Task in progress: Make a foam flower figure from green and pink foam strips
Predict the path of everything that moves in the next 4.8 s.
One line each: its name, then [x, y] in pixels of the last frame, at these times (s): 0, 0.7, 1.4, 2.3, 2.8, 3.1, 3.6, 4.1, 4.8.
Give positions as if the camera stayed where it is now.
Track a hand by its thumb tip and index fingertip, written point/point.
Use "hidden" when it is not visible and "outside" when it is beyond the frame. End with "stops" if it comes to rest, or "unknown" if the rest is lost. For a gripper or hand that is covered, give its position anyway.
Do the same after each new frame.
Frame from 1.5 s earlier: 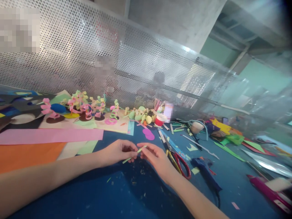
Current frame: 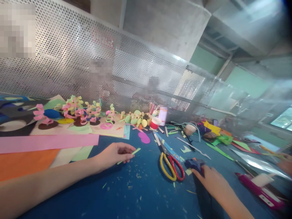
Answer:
blue hot glue gun: [196, 166] [161, 155] [155, 153] [154, 152] [154, 150] [151, 152] [155, 149] [187, 150] [194, 167]
right hand: [195, 170]/[201, 172] [161, 160]/[161, 173] [155, 159]/[159, 174] [154, 159]/[160, 175] [152, 154]/[159, 173] [150, 155]/[156, 176] [153, 154]/[160, 173] [182, 156]/[183, 157] [137, 144]/[133, 154]

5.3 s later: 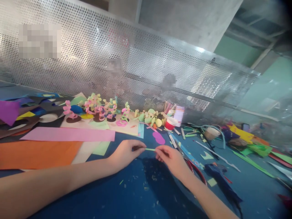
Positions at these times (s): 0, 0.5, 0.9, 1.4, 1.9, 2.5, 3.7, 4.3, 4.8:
light green foam stem: [150, 150] [155, 149] [157, 148] [177, 136] [184, 134] [153, 158] [150, 157] [149, 154] [147, 149]
blue hot glue gun: [219, 176] [219, 176] [219, 176] [219, 176] [219, 176] [219, 176] [219, 176] [218, 175] [227, 160]
purple foam disc: [160, 141] [160, 141] [160, 141] [160, 141] [161, 138] [147, 167] stops
left hand: [145, 150]/[148, 150] [149, 156]/[152, 156] [148, 154]/[149, 157] [157, 139]/[157, 135] [162, 138]/[159, 131] [145, 175]/[150, 158] [150, 160]/[150, 160] [150, 157]/[150, 158] [150, 151]/[147, 155]
right hand: [156, 149]/[155, 153] [164, 142]/[161, 145] [164, 143]/[162, 142] [187, 132]/[184, 133] [192, 131]/[188, 132] [159, 154]/[156, 154] [164, 150]/[161, 147] [215, 179]/[225, 179] [216, 166]/[225, 182]

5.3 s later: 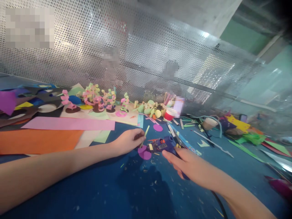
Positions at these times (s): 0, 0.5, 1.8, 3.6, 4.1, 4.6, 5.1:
light green foam stem: [145, 136] [145, 136] [144, 133] [157, 138] [156, 137] [152, 134] [151, 133]
blue hot glue gun: [163, 145] [162, 145] [193, 149] [173, 146] [172, 145] [167, 139] [166, 138]
long white glue stick: [214, 144] [214, 144] [214, 144] [216, 142] [224, 131] [226, 161] [225, 164]
left hand: [146, 138]/[144, 141] [145, 138]/[143, 140] [146, 135]/[144, 138] [170, 143]/[166, 148] [169, 142]/[166, 148] [165, 137]/[161, 143] [165, 137]/[159, 142]
right hand: [165, 152]/[174, 167] [161, 151]/[175, 168] [188, 159]/[178, 154] [214, 137]/[214, 137] [225, 133]/[220, 132] [236, 170]/[224, 164] [235, 172]/[223, 165]

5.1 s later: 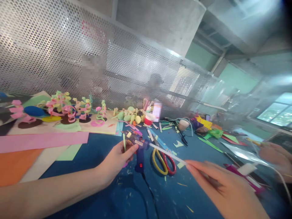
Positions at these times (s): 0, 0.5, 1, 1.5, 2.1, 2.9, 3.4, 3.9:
light green foam stem: [125, 143] [122, 147] [123, 151] [123, 155] [122, 157] [122, 146] [120, 144] [118, 147]
blue hot glue gun: [139, 146] [138, 148] [141, 152] [142, 156] [140, 156] [141, 147] [158, 143] [140, 155]
long white glue stick: [185, 163] [185, 170] [183, 171] [181, 173] [180, 173] [179, 164] [211, 169] [189, 133]
left hand: [137, 145]/[133, 151] [138, 150]/[133, 154] [141, 157]/[136, 157] [142, 164]/[139, 160] [141, 164]/[139, 160] [140, 150]/[134, 152] [123, 145]/[130, 149] [121, 146]/[124, 150]
right hand: [191, 170]/[185, 164] [189, 176]/[182, 169] [182, 175]/[175, 169] [174, 171]/[165, 171] [171, 169]/[163, 170] [147, 168]/[149, 164] [154, 152]/[151, 150] [140, 159]/[144, 172]

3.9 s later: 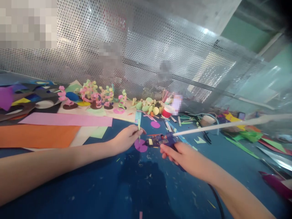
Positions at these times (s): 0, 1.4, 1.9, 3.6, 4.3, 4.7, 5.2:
light green foam stem: [139, 132] [137, 132] [139, 133] [143, 137] stops
blue hot glue gun: [162, 142] [157, 138] [175, 136] hidden [205, 145] [203, 139] [203, 143]
long white glue stick: [226, 125] [214, 110] [237, 131] hidden hidden [261, 180] [235, 163]
left hand: [142, 131]/[144, 135] [140, 132]/[139, 136] [142, 133]/[142, 137] [146, 142]/[140, 145] [146, 141]/[138, 144] [145, 142]/[141, 145] [142, 144]/[141, 145]
right hand: [162, 145]/[164, 158] [156, 141]/[164, 154] [175, 137]/[172, 152] unknown

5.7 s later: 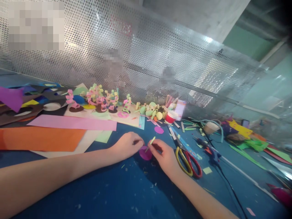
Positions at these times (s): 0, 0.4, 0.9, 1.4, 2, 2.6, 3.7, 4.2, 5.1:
left hand: [141, 141]/[145, 146] [141, 142]/[145, 148] [142, 142]/[145, 148] [142, 139]/[147, 141] [151, 140]/[153, 140] [151, 140]/[153, 143] [137, 157]/[143, 155] [138, 159]/[144, 159] [140, 162]/[144, 162]

